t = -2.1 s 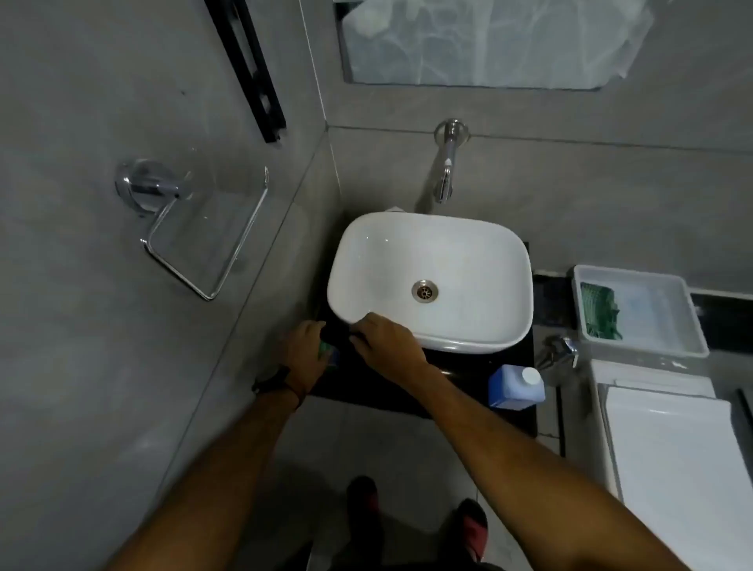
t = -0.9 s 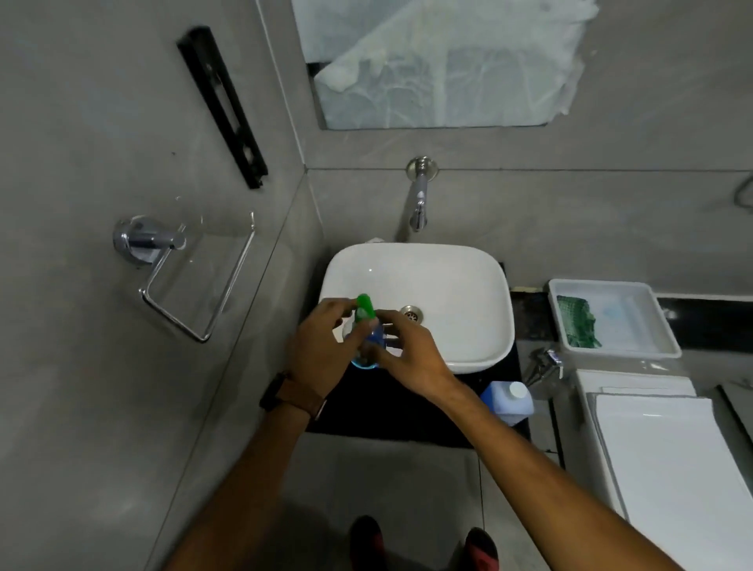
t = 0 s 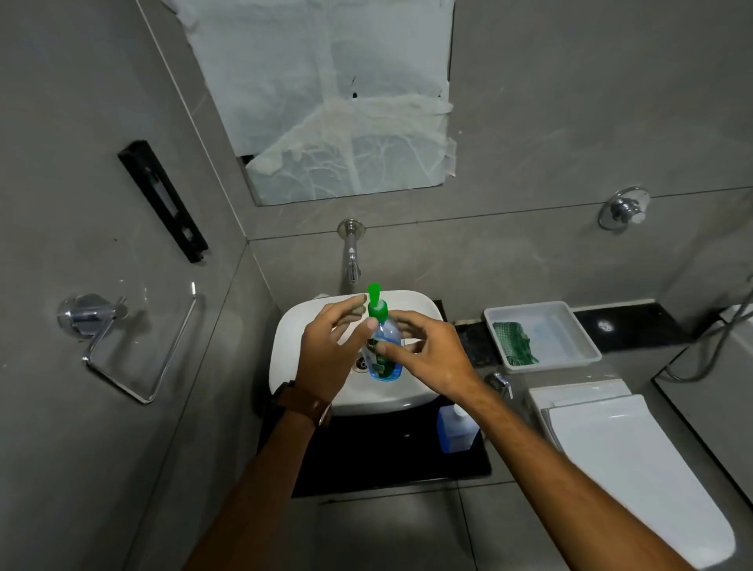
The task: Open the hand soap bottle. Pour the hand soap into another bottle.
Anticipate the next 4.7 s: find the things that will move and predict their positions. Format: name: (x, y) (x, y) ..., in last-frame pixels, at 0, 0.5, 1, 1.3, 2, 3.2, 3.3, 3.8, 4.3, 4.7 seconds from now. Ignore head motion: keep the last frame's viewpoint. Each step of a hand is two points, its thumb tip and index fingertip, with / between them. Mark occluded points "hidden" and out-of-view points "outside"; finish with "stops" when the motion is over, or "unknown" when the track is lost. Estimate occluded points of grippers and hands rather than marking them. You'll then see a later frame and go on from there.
clear hand soap bottle with green label: (384, 353) (381, 357) (379, 357) (380, 356) (412, 365) (418, 399) (417, 399) (410, 402) (324, 416) (295, 437)
green pump with dip tube: (378, 310) (374, 313) (368, 315) (370, 312) (281, 350) (357, 431) stops
left hand: (369, 321)/(360, 300) (374, 325)/(364, 299) (374, 326)/(362, 299) (373, 320)/(362, 299) (285, 347)/(279, 351) (358, 423)/(359, 438) (359, 423)/(361, 436) (359, 434)/(358, 444) (299, 419)/(301, 411) (275, 444)/(275, 438)
right hand: (379, 344)/(386, 313) (377, 350)/(385, 316) (376, 349)/(381, 317) (377, 349)/(382, 317) (407, 371)/(414, 340) (416, 407)/(422, 377) (416, 410)/(423, 380) (410, 415)/(414, 383) (326, 427)/(324, 398) (298, 448)/(290, 424)

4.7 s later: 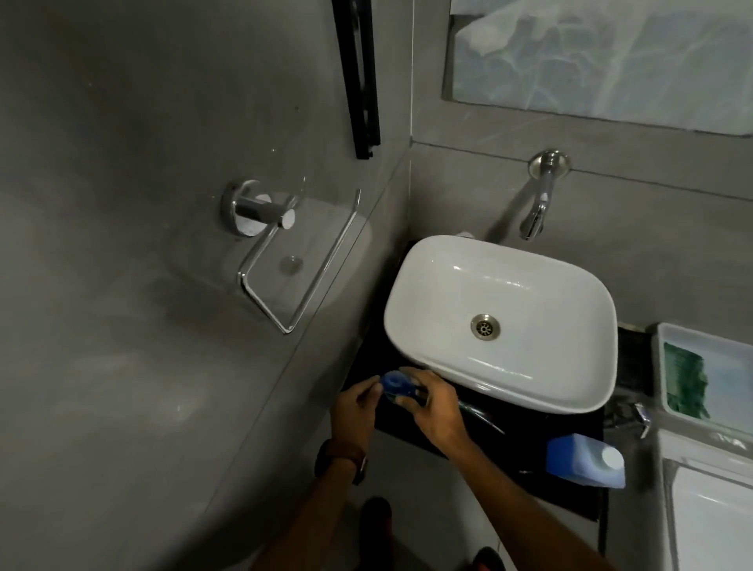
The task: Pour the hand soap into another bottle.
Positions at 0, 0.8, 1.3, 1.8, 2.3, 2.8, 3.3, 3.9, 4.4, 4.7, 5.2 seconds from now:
square refill bottle of blue soap: (584, 460) (584, 460) (584, 460) (584, 460) (590, 465) (636, 461) (635, 444) (614, 439) (612, 433) (615, 433) (616, 442)
small white screw cap: (611, 458) (611, 458) (611, 458) (611, 458) (601, 457) (649, 435) (694, 434) (679, 422) (682, 420) (668, 409) (536, 419)
left hand: (380, 387)/(380, 379) (369, 391)/(363, 380) (442, 427)/(448, 422) (551, 451)/(563, 439) (579, 461)/(582, 448) (631, 450)/(651, 419) (711, 458)/(685, 396) (688, 440)/(682, 389) (691, 442)/(677, 382) (658, 421)/(647, 375) (536, 428)/(523, 405)
right hand: (400, 401)/(399, 373) (389, 407)/(401, 372) (506, 418)/(510, 394) (621, 491)/(629, 447) (587, 491)/(608, 448) (620, 480)/(655, 438) (627, 464)/(670, 422) (604, 452)/(648, 411) (602, 443)/(645, 401) (602, 447)/(647, 404) (605, 460)/(649, 423)

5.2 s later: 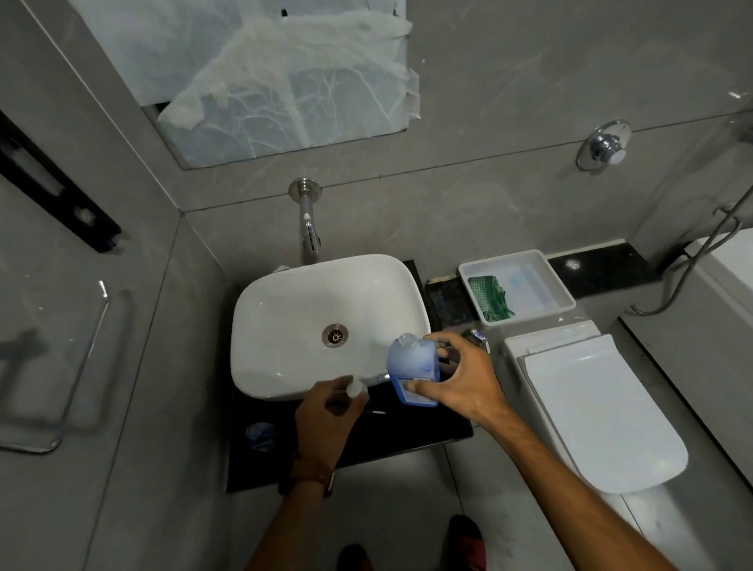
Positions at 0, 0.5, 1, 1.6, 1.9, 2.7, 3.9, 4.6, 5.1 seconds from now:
clear hand soap bottle with green label: (261, 437) (261, 437) (261, 437) (261, 437) (257, 440) (301, 380) (351, 347) (350, 348) (345, 344)
square refill bottle of blue soap: (414, 370) (432, 375) (437, 375) (382, 379) (357, 389) (367, 348) (400, 290) (400, 283) (395, 280)
small white screw cap: (355, 387) (377, 399) (376, 398) (373, 407) stops
left hand: (365, 394)/(351, 382) (385, 406)/(374, 399) (386, 406)/(368, 394) (270, 457)/(254, 460) (266, 453)/(237, 437) (307, 390)/(292, 364) (356, 351)/(336, 313) (354, 352)/(332, 315) (348, 348)/(328, 312)
right hand: (408, 388)/(425, 344) (430, 393)/(445, 353) (433, 395)/(447, 352) (381, 405)/(389, 358) (357, 414)/(363, 367) (365, 375)/(373, 327) (413, 313)/(400, 262) (415, 306)/(395, 257) (407, 305)/(391, 254)

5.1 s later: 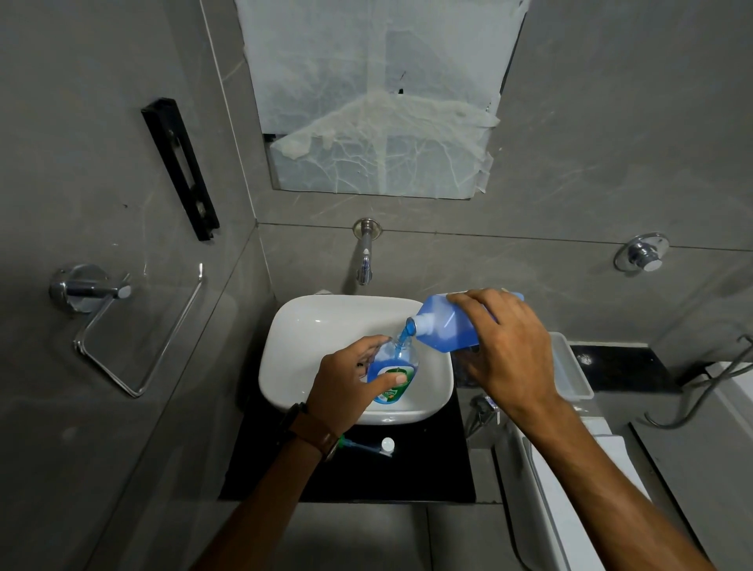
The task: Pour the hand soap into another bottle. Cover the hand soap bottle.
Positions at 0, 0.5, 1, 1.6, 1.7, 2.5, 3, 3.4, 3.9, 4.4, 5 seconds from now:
clear hand soap bottle with green label: (392, 371) (392, 369) (393, 369) (391, 370) (391, 370) (390, 369) (389, 368) (390, 368) (390, 366) (379, 376) (336, 427)
square refill bottle of blue soap: (455, 323) (456, 319) (459, 315) (459, 311) (459, 312) (459, 312) (458, 313) (459, 312) (446, 325) (447, 356) (437, 438)
left hand: (398, 374)/(384, 337) (399, 372)/(385, 336) (402, 371)/(387, 336) (400, 374)/(385, 338) (399, 374)/(384, 338) (398, 373)/(385, 337) (398, 373)/(384, 338) (398, 374)/(385, 338) (397, 373)/(384, 340) (387, 383)/(377, 353) (341, 441)/(330, 411)
right hand: (459, 348)/(458, 299) (467, 343)/(460, 295) (468, 339)/(462, 294) (467, 332)/(462, 289) (465, 333)/(463, 289) (466, 333)/(462, 290) (463, 334)/(462, 291) (462, 333)/(462, 290) (456, 346)/(450, 303) (436, 380)/(453, 336) (435, 458)/(444, 421)

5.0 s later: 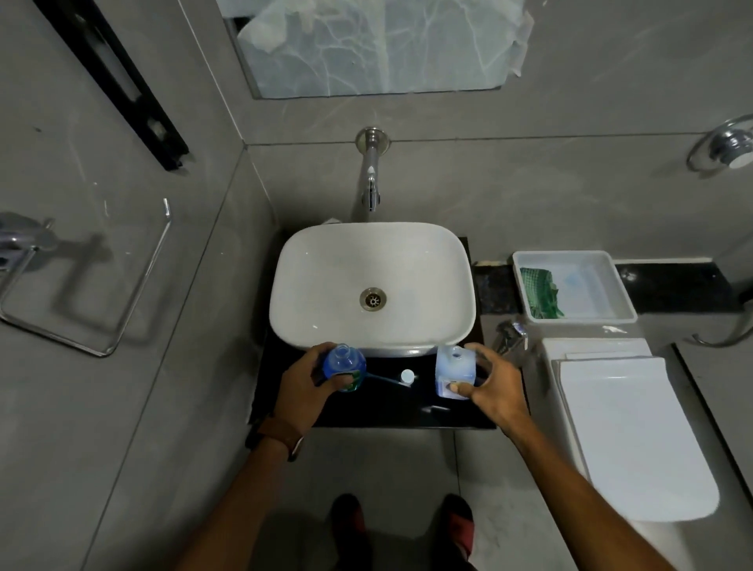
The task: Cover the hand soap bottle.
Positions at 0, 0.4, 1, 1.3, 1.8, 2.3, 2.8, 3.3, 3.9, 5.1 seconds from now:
clear hand soap bottle with green label: (345, 367) (335, 373) (334, 372) (336, 378) (357, 382) (404, 385) (409, 373) (407, 364) (409, 356) (405, 341)
green pump with dip tube: (371, 376) (371, 376) (371, 376) (371, 376) (371, 376) (371, 376) (353, 378) (322, 312) (368, 293) (398, 310)
left hand: (351, 381)/(338, 351) (343, 385)/(332, 358) (342, 385)/(331, 356) (345, 392)/(333, 362) (332, 370)/(334, 362) (359, 364)/(355, 381) (358, 373)/(357, 377) (329, 314)/(320, 307) (375, 303)/(359, 285) (393, 317)/(395, 287)
right hand: (452, 393)/(463, 356) (446, 403)/(454, 365) (438, 382)/(461, 340) (347, 412)/(353, 359) (350, 404)/(356, 371) (396, 406)/(401, 373) (400, 396)/(407, 363) (396, 387)/(404, 351) (391, 373)/(407, 335) (388, 353)/(402, 314)

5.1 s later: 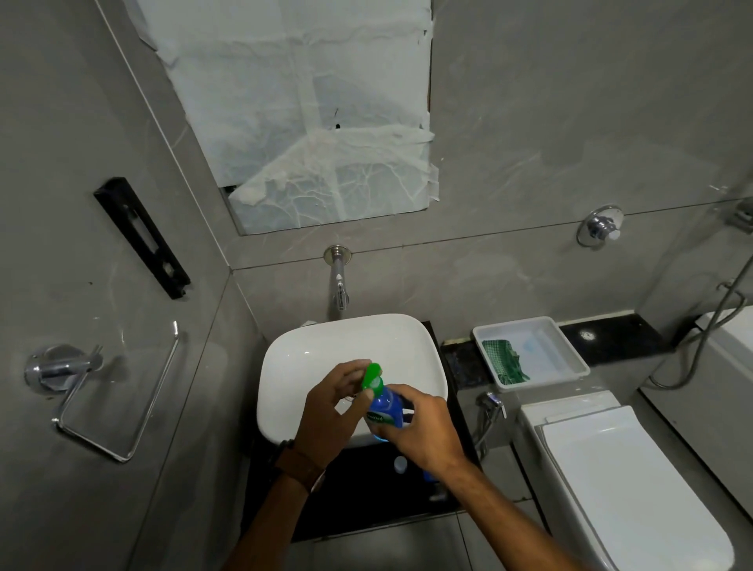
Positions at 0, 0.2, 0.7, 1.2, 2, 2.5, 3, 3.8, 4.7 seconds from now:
clear hand soap bottle with green label: (385, 413) (383, 411) (378, 408) (375, 406) (340, 415) (339, 416) (338, 419) (341, 414) (294, 454)
green pump with dip tube: (374, 384) (372, 383) (366, 378) (363, 375) (329, 384) (325, 387) (325, 392) (325, 389) (280, 444)
left hand: (370, 389)/(369, 364) (382, 389)/(371, 367) (370, 382)/(362, 365) (363, 384)/(358, 360) (336, 391)/(325, 371) (336, 391)/(316, 375) (308, 382)/(326, 371) (331, 394)/(322, 370) (291, 467)/(279, 444)
right hand: (371, 427)/(379, 390) (368, 423)/(378, 387) (365, 421)/(373, 386) (362, 416)/(369, 383) (329, 425)/(337, 390) (328, 429)/(336, 391) (327, 430)/(335, 393) (330, 425)/(339, 391) (298, 472)/(293, 440)

